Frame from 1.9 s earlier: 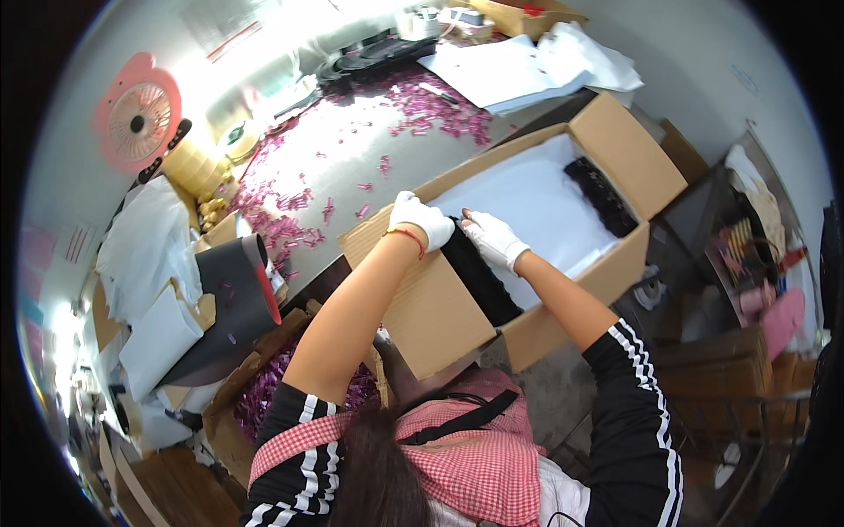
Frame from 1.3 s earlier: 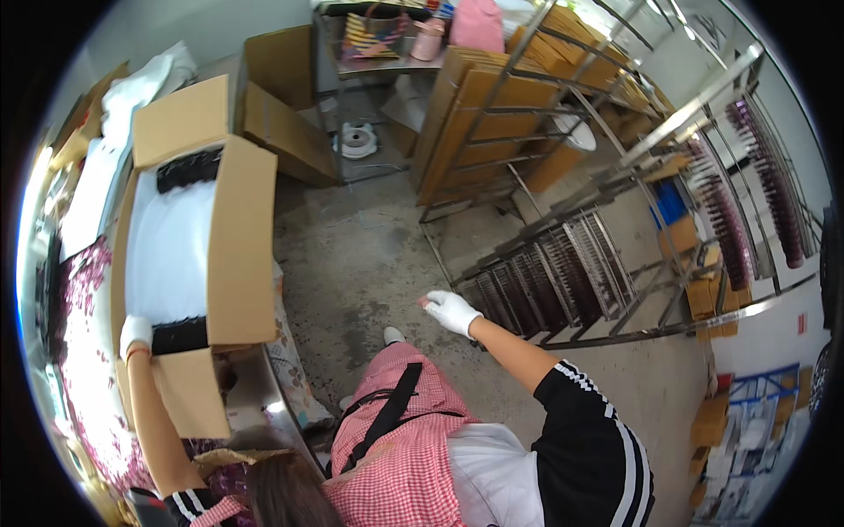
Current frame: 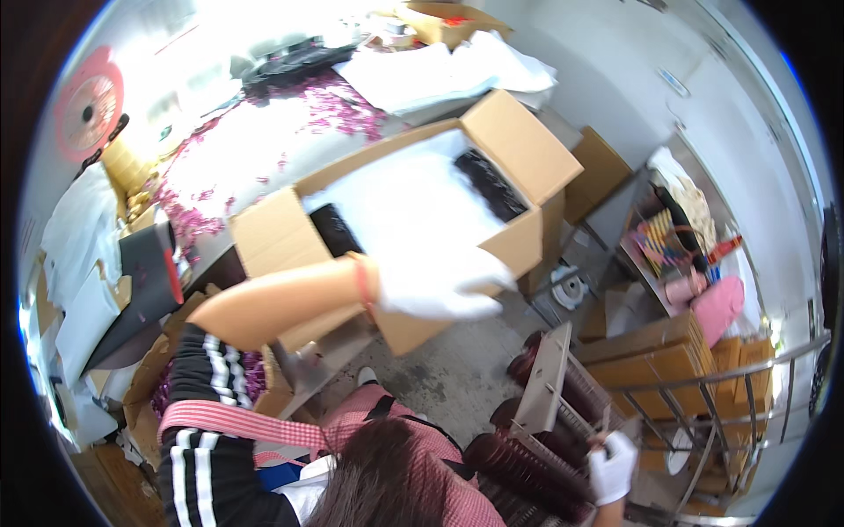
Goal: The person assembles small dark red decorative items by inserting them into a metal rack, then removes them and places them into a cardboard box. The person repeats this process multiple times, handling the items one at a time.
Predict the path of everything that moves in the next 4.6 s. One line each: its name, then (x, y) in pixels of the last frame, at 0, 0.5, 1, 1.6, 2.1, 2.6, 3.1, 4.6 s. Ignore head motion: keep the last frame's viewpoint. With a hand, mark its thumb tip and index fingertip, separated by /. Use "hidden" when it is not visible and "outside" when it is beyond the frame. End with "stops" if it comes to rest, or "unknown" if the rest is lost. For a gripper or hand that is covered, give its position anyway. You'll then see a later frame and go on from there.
metal lens rack: (543, 445) (221, 102) (227, 120) (221, 131) (233, 144) (227, 148) stops
stack of dark red lenses: hidden hidden hidden (270, 80) (281, 107) (279, 113) (282, 112) (296, 143)
stack of dark red lenses: hidden hidden hidden (186, 129) (204, 148) stops
left hand: (486, 301)/(499, 276) outside (179, 72)/(191, 71) (222, 199)/(249, 216) (271, 196)/(259, 179) (265, 205)/(262, 211) (265, 209)/(261, 212) (260, 215)/(258, 213)
right hand: (593, 452)/(592, 448) (366, 139)/(374, 86) (263, 31)/(245, 58) (286, 149)/(280, 152) (312, 127)/(307, 135) (305, 85)/(300, 89) (284, 98)/(291, 84) (236, 96)/(238, 105)

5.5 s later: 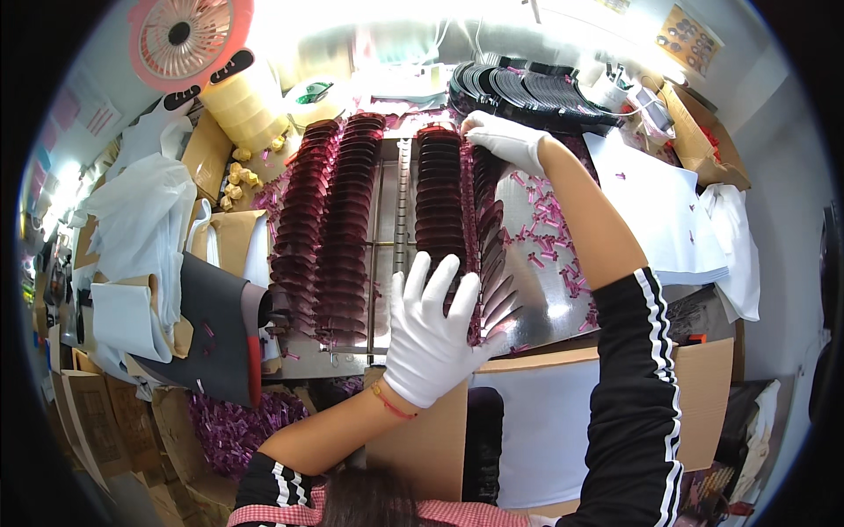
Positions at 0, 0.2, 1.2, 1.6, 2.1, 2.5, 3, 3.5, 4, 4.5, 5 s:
metal lens rack: (400, 237) (400, 237) (400, 237) (400, 237) (400, 237) (400, 237) (400, 237) (400, 237) (391, 244) (415, 217) (403, 225)
stack of dark red lenses: (491, 217) (495, 220) (507, 260) (497, 273) (504, 297) (634, 344) (642, 374) (643, 369) hidden hidden hidden
stack of dark red lenses: (348, 221) (348, 221) (348, 221) (348, 221) (348, 221) (348, 221) (348, 221) (348, 221) (345, 235) (404, 195) (412, 176)
left hand: (490, 334)/(478, 275) (489, 333)/(476, 275) (493, 331)/(462, 264) (496, 330)/(461, 259) (495, 330)/(455, 255) (473, 317)/(462, 272) (451, 375)/(458, 341) (335, 388)/(304, 365) (367, 327)/(354, 299) (411, 310)/(394, 331) (414, 310)/(395, 332)
right hand: (471, 139)/(463, 140) (470, 152)/(465, 155) (479, 253)/(473, 243) (472, 283)/(472, 263) (496, 328)/(481, 293) (624, 367)/(616, 341) (634, 382)/(633, 370) (639, 362)/(647, 352) (427, 376)/(436, 304) (437, 194)/(435, 176) (410, 142)/(419, 125)

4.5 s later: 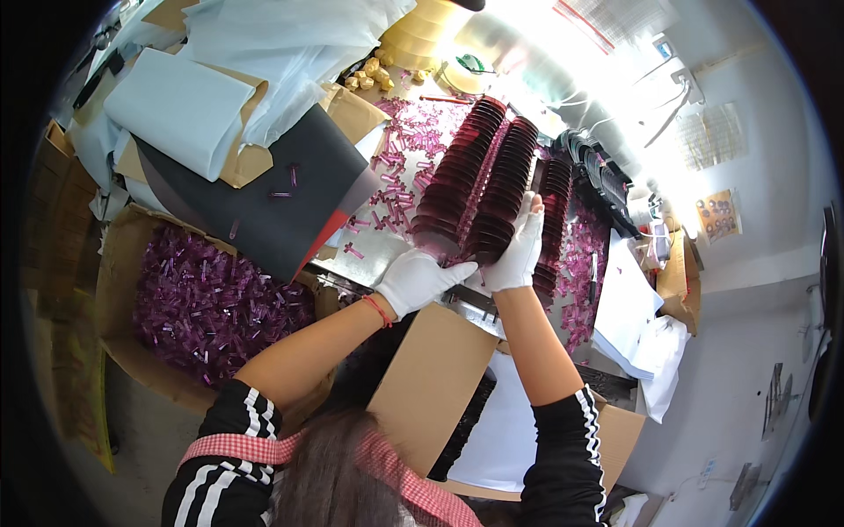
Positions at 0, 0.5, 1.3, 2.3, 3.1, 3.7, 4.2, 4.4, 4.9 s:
metal lens rack: (517, 211) (501, 209) (508, 211) (500, 197) (498, 206) (505, 212) stops
stack of dark red lenses: (504, 188) (506, 178) (513, 225) (497, 199) (495, 196) (487, 210) (485, 225) (484, 236) (514, 275)
left hand: (471, 272)/(432, 282) (474, 274)/(435, 283) (479, 284)/(452, 281) (470, 278)/(455, 269) (475, 272)/(457, 265) (473, 278)/(453, 267) (473, 275)/(445, 262) (474, 273)/(440, 267) (457, 305)/(402, 237)
right hand: (540, 207)/(532, 192) (534, 159)/(540, 151) (543, 118)/(550, 112) (503, 119)/(498, 104) (492, 146)/(490, 146) (480, 209)/(475, 190) (469, 232)/(472, 204) (465, 265)/(466, 216) (488, 286)/(491, 257)

